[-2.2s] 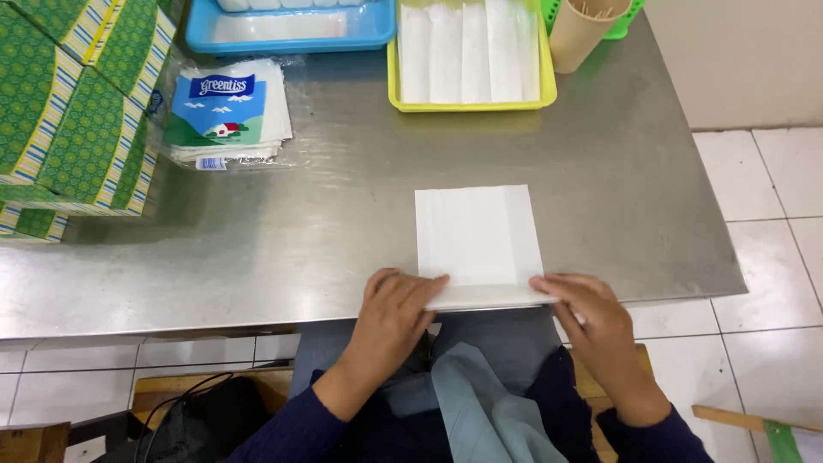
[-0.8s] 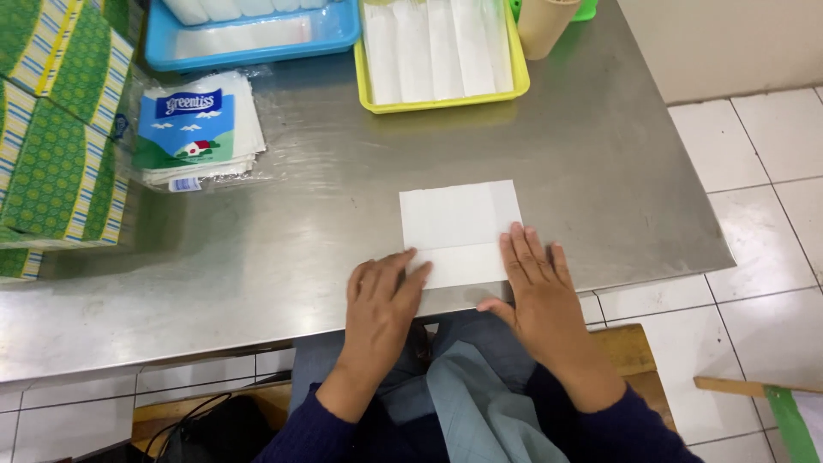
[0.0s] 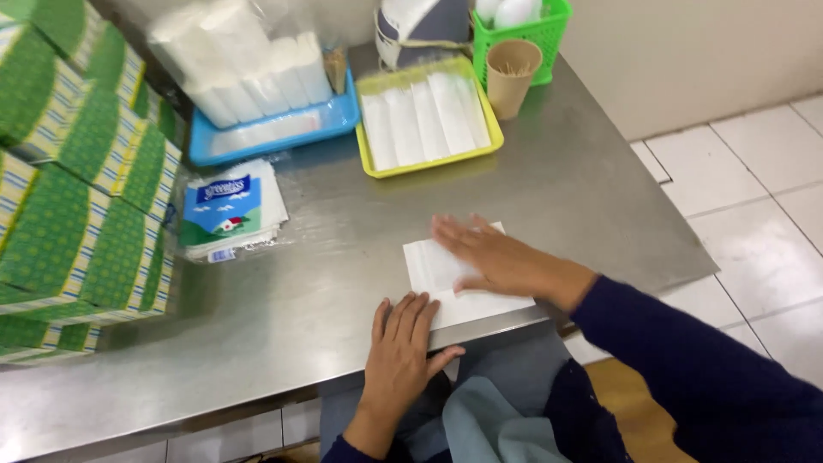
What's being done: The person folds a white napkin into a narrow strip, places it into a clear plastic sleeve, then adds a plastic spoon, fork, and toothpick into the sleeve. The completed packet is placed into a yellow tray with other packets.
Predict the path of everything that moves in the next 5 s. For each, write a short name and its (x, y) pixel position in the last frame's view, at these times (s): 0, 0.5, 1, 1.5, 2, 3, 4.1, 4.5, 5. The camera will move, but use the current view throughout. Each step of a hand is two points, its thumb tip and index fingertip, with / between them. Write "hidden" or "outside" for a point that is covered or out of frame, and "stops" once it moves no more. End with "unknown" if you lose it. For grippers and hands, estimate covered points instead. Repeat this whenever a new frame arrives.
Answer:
white paper napkin: (458, 280) (477, 294) (477, 280) (480, 273) (488, 274) (487, 294) (483, 324) (436, 183) (447, 192)
left hand: (467, 350)/(433, 304) (449, 351)/(447, 316) (438, 312)/(419, 281) (437, 311)/(436, 292) (438, 312)/(435, 292) (440, 318)/(422, 282) (478, 341)/(472, 311) (429, 213)/(430, 224) (444, 229)/(447, 220)
right hand: (454, 289)/(432, 230) (536, 311)/(522, 293) (525, 280)/(519, 254) (438, 373)/(442, 296) (439, 334)/(428, 273) (516, 291)/(521, 256) (533, 333)/(510, 317) (464, 156)/(462, 118) (446, 175)/(446, 153)

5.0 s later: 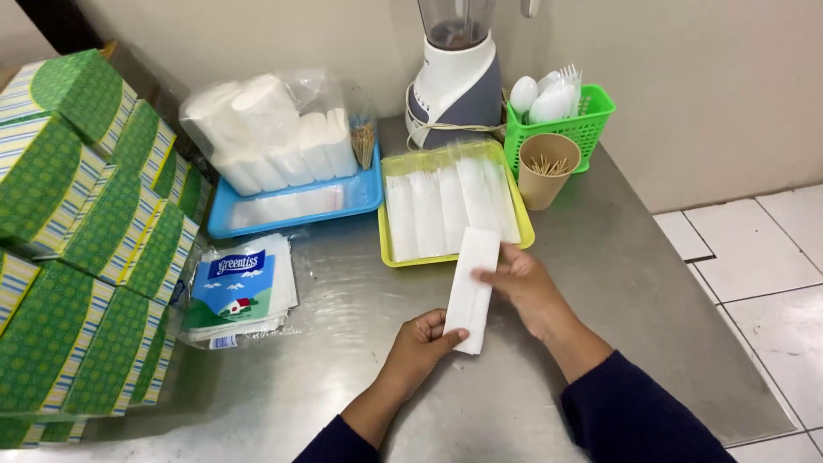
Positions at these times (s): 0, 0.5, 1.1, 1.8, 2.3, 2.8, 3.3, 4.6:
white paper napkin: (472, 291) (485, 297) (482, 292) (467, 275) (474, 277) (466, 310) (458, 309) (443, 288)
left hand: (466, 333)/(469, 319) (478, 340)/(483, 329) (472, 333)/(476, 325) (465, 330)/(477, 314) (452, 312)/(463, 307) (444, 310)/(451, 309) (442, 308)/(448, 306) (456, 329)/(425, 273)
right hand: (472, 275)/(473, 245) (468, 292)/(467, 256) (483, 283)/(482, 261) (543, 230)/(479, 248) (485, 269)/(475, 260) (469, 288)/(468, 278) (469, 281)/(459, 275) (448, 312)/(450, 261)

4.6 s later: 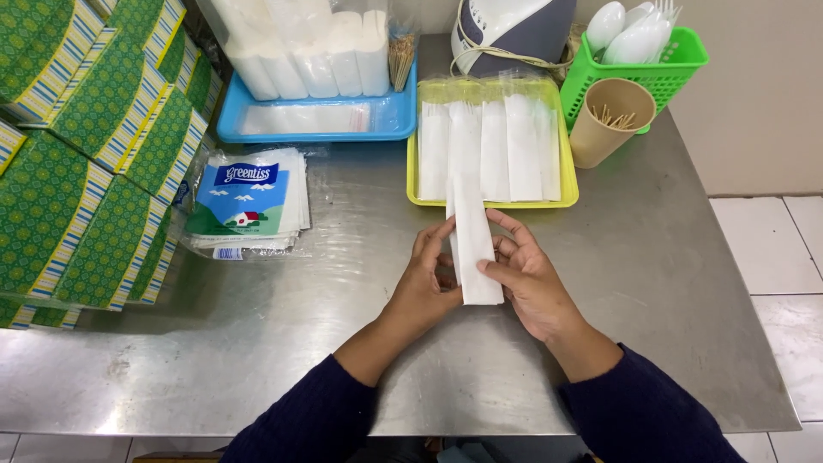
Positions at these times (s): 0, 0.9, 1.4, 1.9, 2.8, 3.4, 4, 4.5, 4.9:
white paper napkin: (475, 240) (496, 277) (508, 241) (525, 261) (509, 250) (508, 233) (542, 211) (519, 220) (519, 223)
left hand: (484, 286)/(457, 220) (474, 284)/(452, 220) (473, 270)/(482, 260) (487, 294)/(505, 289) (501, 304)/(511, 298) (498, 298)/(507, 292) (426, 210)/(426, 200) (354, 114)/(352, 96) (338, 103)/(338, 103)
right hand: (478, 266)/(486, 212) (492, 245)/(510, 196) (505, 243)/(512, 213) (509, 276)/(495, 256) (502, 247)/(505, 232) (490, 259)/(493, 243) (521, 225)/(528, 218) (521, 234)/(520, 233) (520, 236)/(521, 232)

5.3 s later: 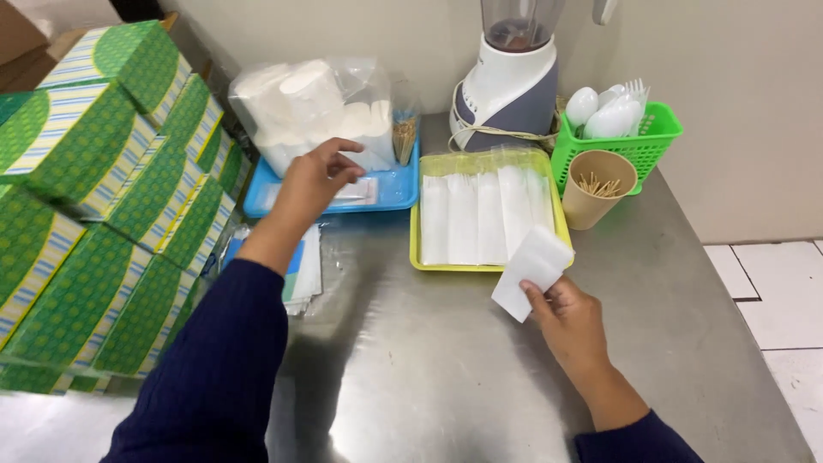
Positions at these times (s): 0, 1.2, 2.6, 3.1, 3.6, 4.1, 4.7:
white paper napkin: (532, 271) (536, 270) (606, 255) (565, 270) (564, 267) (543, 277) (530, 289)
clear plastic sleeve: (341, 180) (464, 368) (479, 339) (490, 362) (486, 357) (484, 361) (490, 358)
left hand: (357, 176)/(361, 153) (486, 347)/(486, 310) (484, 328)/(487, 315) (493, 343)/(496, 323) (487, 341)/(481, 332) (491, 343)/(486, 333) (494, 341)/(490, 336)
right hand: (528, 287)/(532, 284) (515, 289)/(522, 278) (563, 280)/(579, 258) (532, 297)/(550, 280) (534, 295)/(549, 280) (520, 307)/(532, 287) (540, 277)/(542, 279)

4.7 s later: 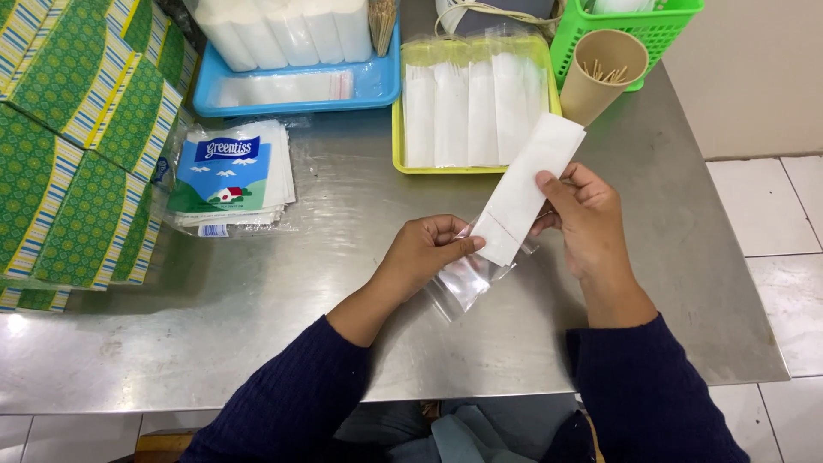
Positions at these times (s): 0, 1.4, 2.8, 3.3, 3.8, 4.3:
white paper napkin: (526, 189) (509, 230) (489, 264) (481, 264) (492, 238) (512, 212)
clear plastic sleeve: (481, 261) (498, 244) (486, 260) (482, 259) (492, 238) (512, 214)
left hand: (485, 244)/(481, 241) (485, 264)/(489, 258) (480, 272)/(487, 255) (482, 268)/(488, 251) (492, 259)/(494, 241) (498, 263)/(499, 251)
right hand: (538, 175)/(539, 178) (542, 190)/(555, 183) (528, 226)/(537, 220) (524, 221)/(533, 220) (528, 201)/(540, 182) (519, 211)/(528, 170)

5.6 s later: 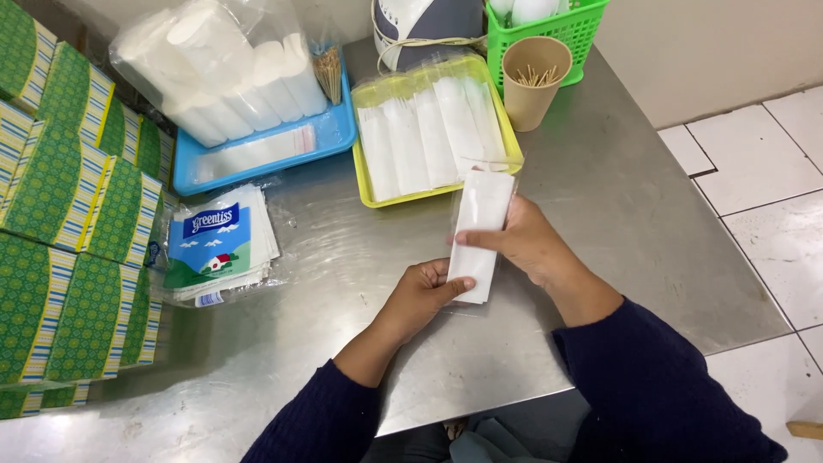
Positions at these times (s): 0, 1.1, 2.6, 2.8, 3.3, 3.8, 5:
white paper napkin: (480, 235) (427, 253) (384, 240) (390, 232) (400, 240) (438, 274) (441, 286)
clear plastic sleeve: (480, 234) (427, 253) (384, 240) (390, 233) (398, 238) (437, 267) (444, 278)
left hand: (476, 282)/(477, 271) (402, 217)/(408, 210) (370, 204)/(376, 205) (384, 208)/(391, 207) (400, 211)/(408, 212) (442, 251)/(458, 243) (449, 271)/(469, 252)
right hand: (448, 247)/(459, 204) (427, 275)/(431, 212) (419, 297)/(416, 290) (420, 292)/(417, 283) (433, 289)/(426, 274) outside outside

